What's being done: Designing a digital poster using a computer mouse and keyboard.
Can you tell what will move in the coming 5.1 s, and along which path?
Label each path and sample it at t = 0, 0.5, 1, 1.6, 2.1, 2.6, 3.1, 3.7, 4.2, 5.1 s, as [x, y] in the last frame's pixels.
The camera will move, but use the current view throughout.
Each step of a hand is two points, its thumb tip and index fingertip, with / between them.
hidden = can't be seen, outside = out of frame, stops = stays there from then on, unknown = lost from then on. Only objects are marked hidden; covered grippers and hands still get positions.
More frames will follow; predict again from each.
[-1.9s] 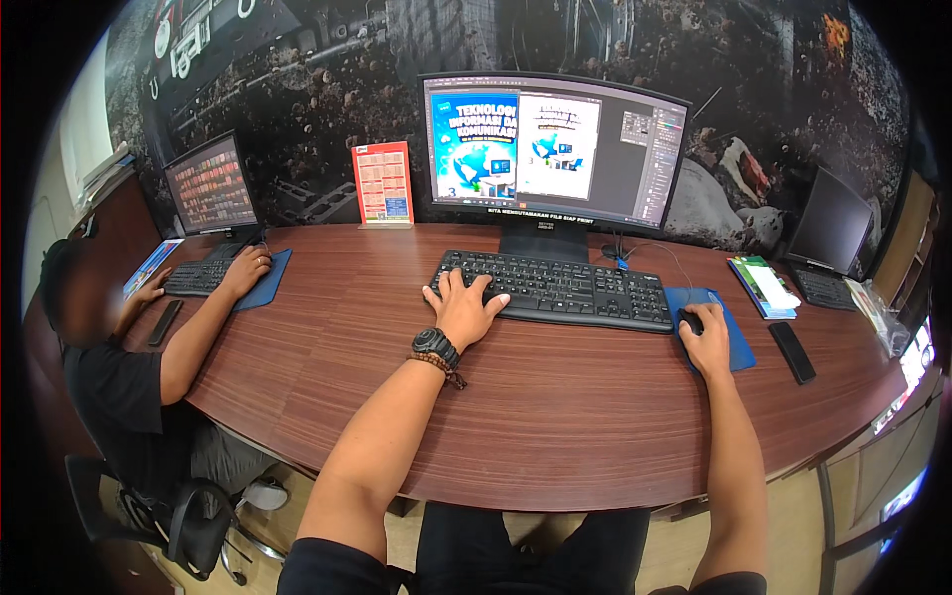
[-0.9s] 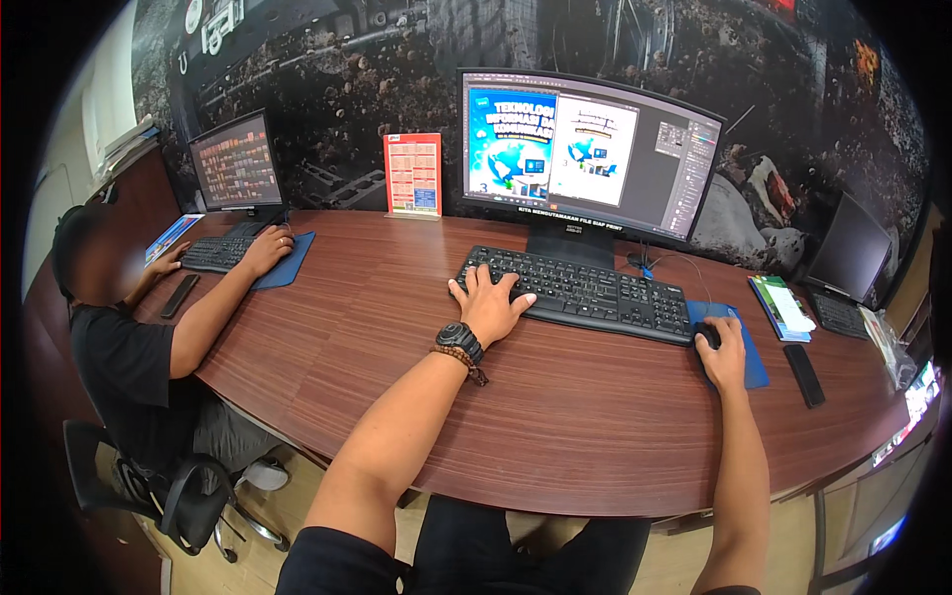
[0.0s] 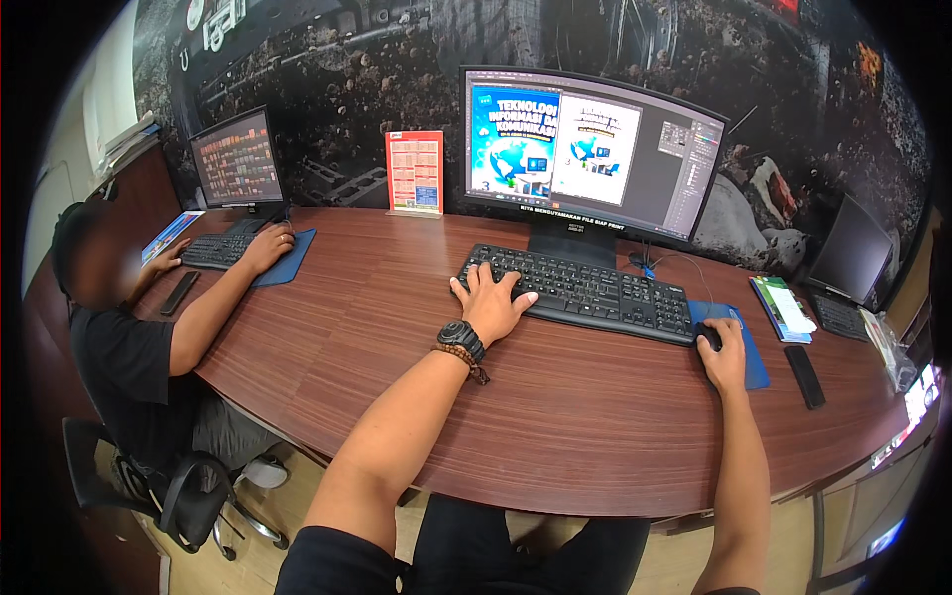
right hand: [703, 340]/[709, 325] [705, 339]/[711, 325] [705, 339]/[710, 325] [704, 340]/[709, 325] [704, 335]/[717, 312] [679, 309]/[685, 287] [559, 292]/[564, 278] [566, 289]/[572, 275] [562, 298]/[575, 283] [547, 293]/[546, 281]

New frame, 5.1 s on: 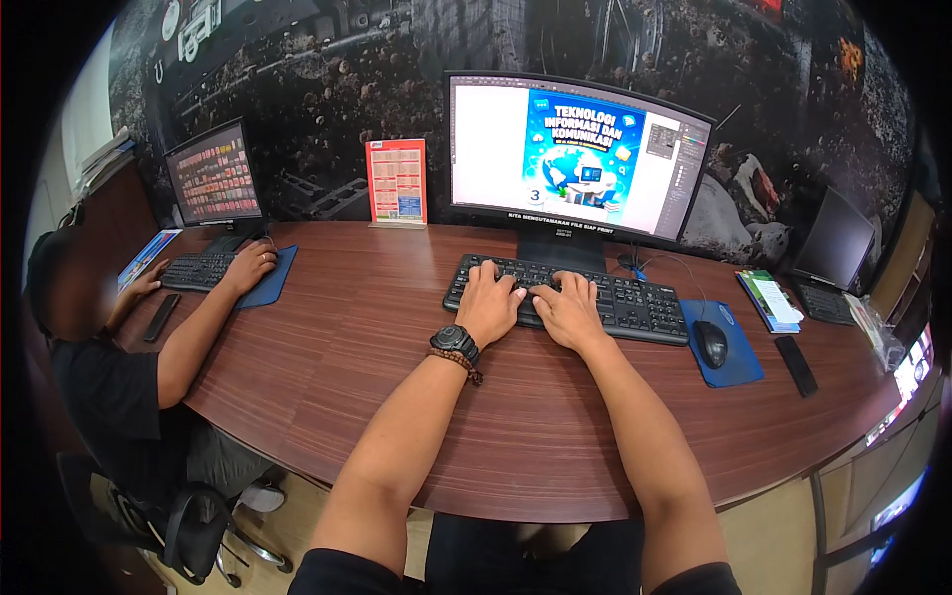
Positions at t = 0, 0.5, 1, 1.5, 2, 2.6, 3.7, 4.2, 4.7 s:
left hand: [522, 292]/[511, 282] [527, 296]/[512, 281] [525, 298]/[493, 281] [528, 306]/[508, 291] [516, 312]/[471, 271] [517, 307]/[468, 271] unknown
right hand: [539, 301]/[537, 289] [606, 303]/[603, 298] [612, 313]/[612, 299] [668, 315]/[670, 303] [694, 334]/[701, 316] [672, 326]/[676, 306] [698, 336]/[702, 321] stops

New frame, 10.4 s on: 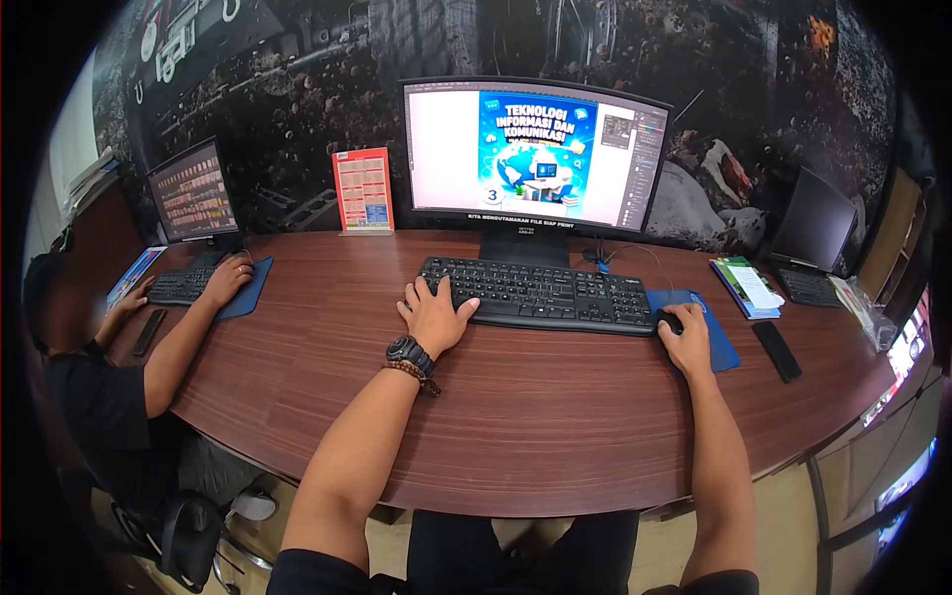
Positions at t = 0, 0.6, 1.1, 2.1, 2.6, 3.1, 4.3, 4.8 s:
left hand: [475, 301]/[442, 280] [476, 301]/[444, 279] [477, 302]/[444, 279] [474, 290]/[432, 279] [473, 293]/[433, 298] [474, 294]/[435, 299] [479, 304]/[433, 286] [479, 304]/[434, 288]

